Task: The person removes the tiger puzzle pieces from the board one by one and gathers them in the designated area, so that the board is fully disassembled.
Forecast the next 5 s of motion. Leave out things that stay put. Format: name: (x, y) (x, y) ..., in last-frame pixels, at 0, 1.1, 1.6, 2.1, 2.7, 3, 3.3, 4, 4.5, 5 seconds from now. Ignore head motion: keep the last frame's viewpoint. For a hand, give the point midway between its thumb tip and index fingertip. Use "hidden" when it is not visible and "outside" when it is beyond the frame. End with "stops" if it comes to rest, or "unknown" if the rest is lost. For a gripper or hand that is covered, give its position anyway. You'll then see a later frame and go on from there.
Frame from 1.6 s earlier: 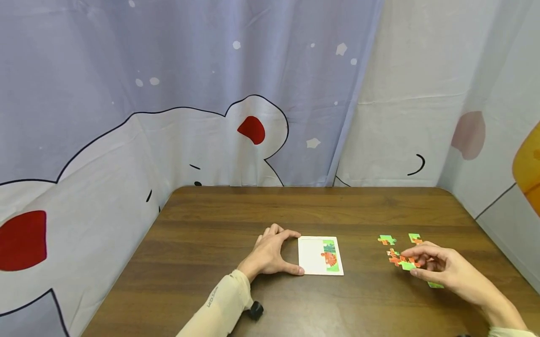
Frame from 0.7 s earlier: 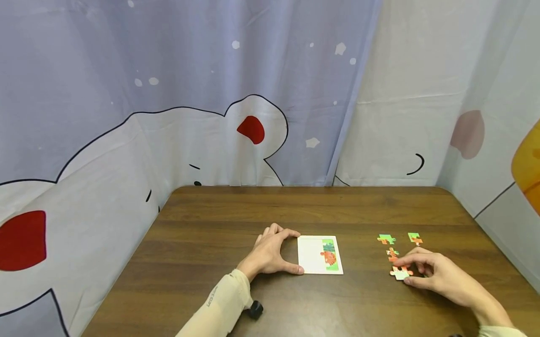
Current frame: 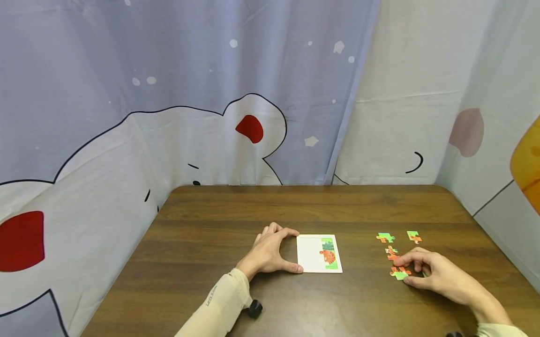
right hand: (394, 270) (397, 254) (396, 225) (372, 210) (336, 221) (328, 229) (325, 236) (321, 246) stops

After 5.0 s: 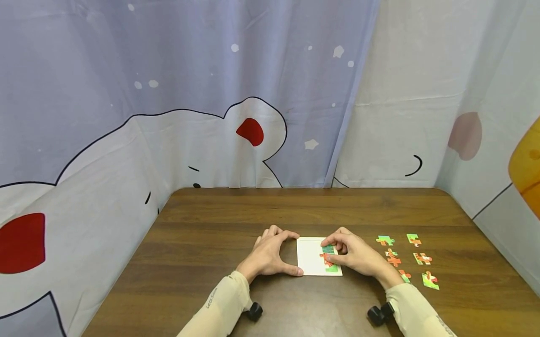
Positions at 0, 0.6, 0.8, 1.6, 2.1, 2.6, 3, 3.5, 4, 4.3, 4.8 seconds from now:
green and teal corner puzzle piece: (328, 247) (328, 246) (328, 247) (327, 245) (328, 243) (327, 243) (327, 243) (327, 238) (340, 231) (364, 224) (366, 229)
right hand: (320, 251) (321, 251) (320, 251) (319, 247) (325, 239) (325, 240) (325, 240) (325, 238) (338, 230) (360, 223) (364, 229)

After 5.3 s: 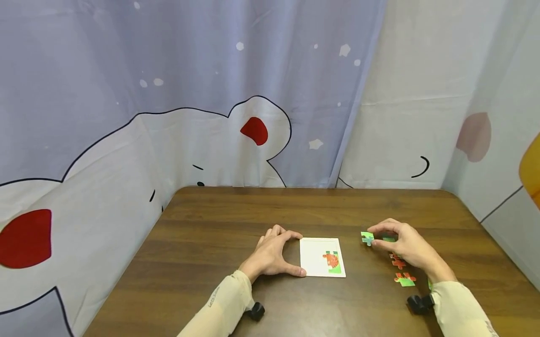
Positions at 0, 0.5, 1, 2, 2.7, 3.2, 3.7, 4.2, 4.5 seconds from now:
right hand: (365, 235) (364, 238) (364, 239) (364, 228) (357, 216) (335, 233) (327, 247) (325, 254) (324, 256)

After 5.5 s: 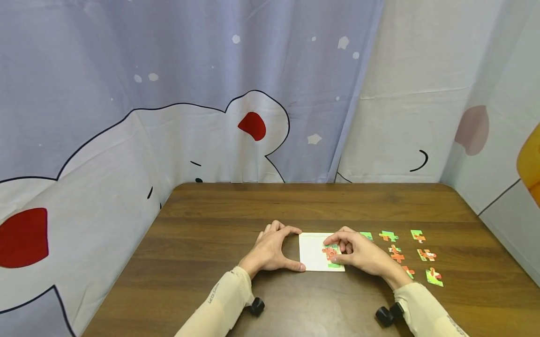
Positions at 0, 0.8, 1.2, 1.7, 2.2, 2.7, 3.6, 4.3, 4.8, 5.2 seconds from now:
orange and teal edge puzzle piece: (331, 251) (331, 250) (331, 250) (347, 231) (368, 219) (379, 237) (370, 255) stops
right hand: (324, 251) (324, 249) (325, 247) (341, 230) (363, 219) (371, 237) (364, 254) (362, 253) (366, 248) (364, 239)

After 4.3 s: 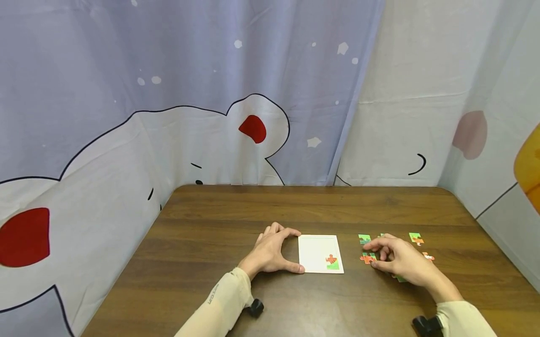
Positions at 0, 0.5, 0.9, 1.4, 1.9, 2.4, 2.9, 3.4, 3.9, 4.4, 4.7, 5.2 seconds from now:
right hand: (361, 255) (365, 250) (363, 241) (344, 235) (329, 249) (327, 257) stops

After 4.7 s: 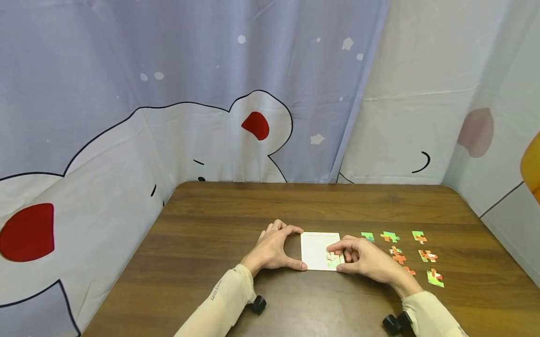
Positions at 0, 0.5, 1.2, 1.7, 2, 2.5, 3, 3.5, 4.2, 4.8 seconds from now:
orange and green corner puzzle piece: (333, 259) (334, 259) (339, 250) (372, 237) (392, 238) (394, 250) (383, 269) (380, 273) stops
right hand: (328, 258) (328, 257) (335, 248) (368, 235) (388, 238) (390, 249) (380, 266) (375, 271) stops

